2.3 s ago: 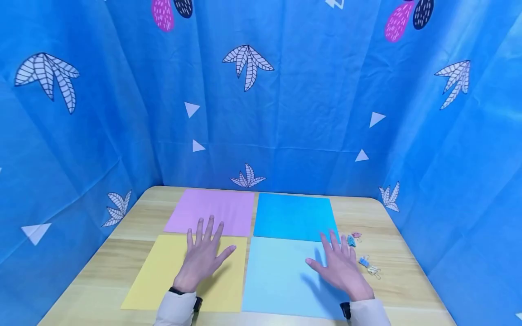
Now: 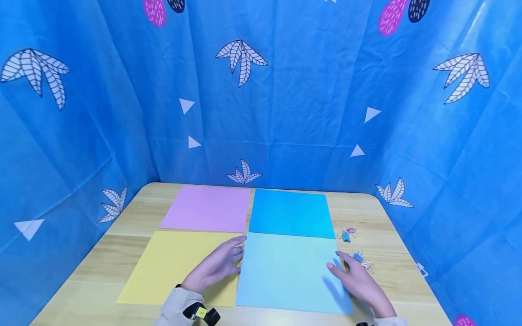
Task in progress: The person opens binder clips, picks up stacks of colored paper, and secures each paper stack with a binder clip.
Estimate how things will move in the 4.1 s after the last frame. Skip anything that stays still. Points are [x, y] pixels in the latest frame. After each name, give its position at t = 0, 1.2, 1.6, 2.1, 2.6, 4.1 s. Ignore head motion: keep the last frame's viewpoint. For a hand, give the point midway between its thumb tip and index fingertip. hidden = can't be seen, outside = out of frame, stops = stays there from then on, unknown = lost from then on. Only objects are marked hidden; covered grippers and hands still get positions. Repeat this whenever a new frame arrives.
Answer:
right hand: [329, 258] [339, 246] [335, 248] [330, 249] [325, 254] [320, 266]

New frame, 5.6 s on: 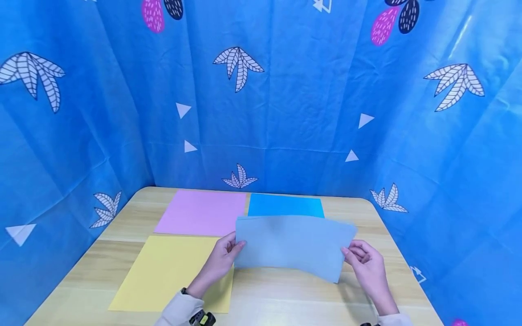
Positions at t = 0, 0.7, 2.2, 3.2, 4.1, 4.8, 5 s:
light blue paper stack: [291, 244] [293, 242] [291, 245] [273, 247] [265, 242] stops
left hand: [243, 238] [243, 238] [234, 247] [225, 237] stops
right hand: [342, 249] [344, 252] [338, 252] [321, 248] [357, 228] [352, 246] [343, 241]

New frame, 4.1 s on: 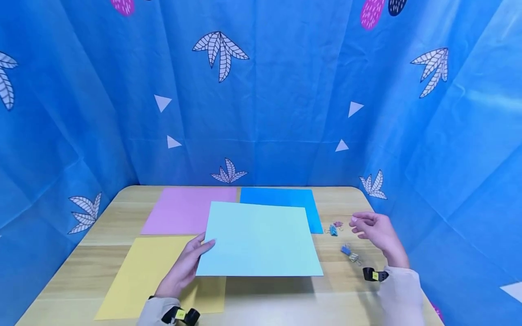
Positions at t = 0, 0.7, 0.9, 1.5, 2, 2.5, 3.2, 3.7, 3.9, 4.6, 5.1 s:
teal binder clip: [333, 230] [333, 230] [333, 230] [330, 233] [329, 234] [329, 236] [330, 237] [323, 239] [323, 242] stops
right hand: [350, 219] [345, 236] [336, 231] [322, 234] [328, 240] [329, 236] [328, 232] [322, 237] [320, 238] [325, 242] [319, 242]

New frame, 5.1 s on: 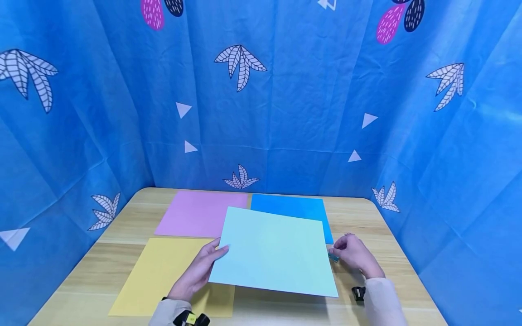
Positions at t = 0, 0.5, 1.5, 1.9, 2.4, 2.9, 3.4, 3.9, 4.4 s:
teal binder clip: [334, 256] [337, 261] [330, 256] [329, 254] [329, 249] [328, 245] [327, 243] [326, 240] [328, 237]
right hand: [329, 252] [334, 260] [331, 256] [331, 254] [330, 245] [328, 240] stops

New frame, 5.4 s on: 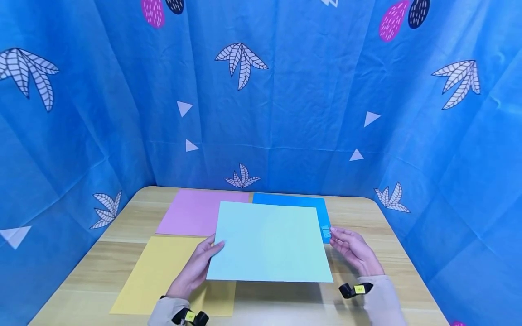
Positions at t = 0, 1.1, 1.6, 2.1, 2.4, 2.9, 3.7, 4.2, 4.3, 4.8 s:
light blue paper stack: [268, 241] [269, 240] [271, 240] [270, 238] [270, 237] [271, 239] [275, 249] [279, 256] [280, 258] [285, 268]
teal binder clip: [325, 233] [322, 231] [320, 230] [318, 228] [319, 228] [320, 232] [323, 240] [327, 246] [328, 248] [331, 255]
left hand: [220, 238] [222, 238] [224, 240] [223, 238] [222, 239] [223, 238] [229, 241] [230, 249] [230, 251] [234, 268]
right hand: [330, 232] [325, 230] [324, 229] [322, 227] [325, 224] [324, 227] [326, 237] [331, 242] [332, 244] [332, 252]

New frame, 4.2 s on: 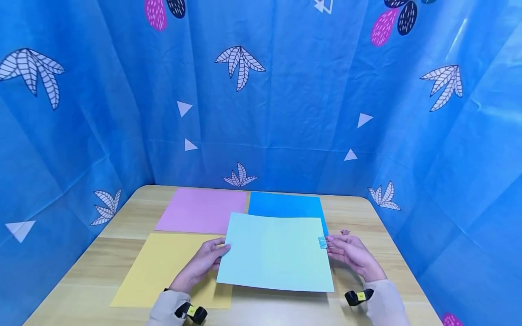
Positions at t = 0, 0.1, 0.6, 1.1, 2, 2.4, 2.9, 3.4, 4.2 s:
light blue paper stack: [276, 252] [276, 254] [282, 263] [285, 268] stops
teal binder clip: [322, 243] [323, 244] [326, 251] [329, 256] [331, 260] stops
left hand: [228, 245] [228, 248] [232, 263] [234, 273] [224, 269] [181, 251] [144, 246] [138, 247] [138, 246]
right hand: [326, 239] [327, 241] [327, 248] [332, 252] [337, 252] [330, 240] [281, 245] [244, 259] [224, 282]

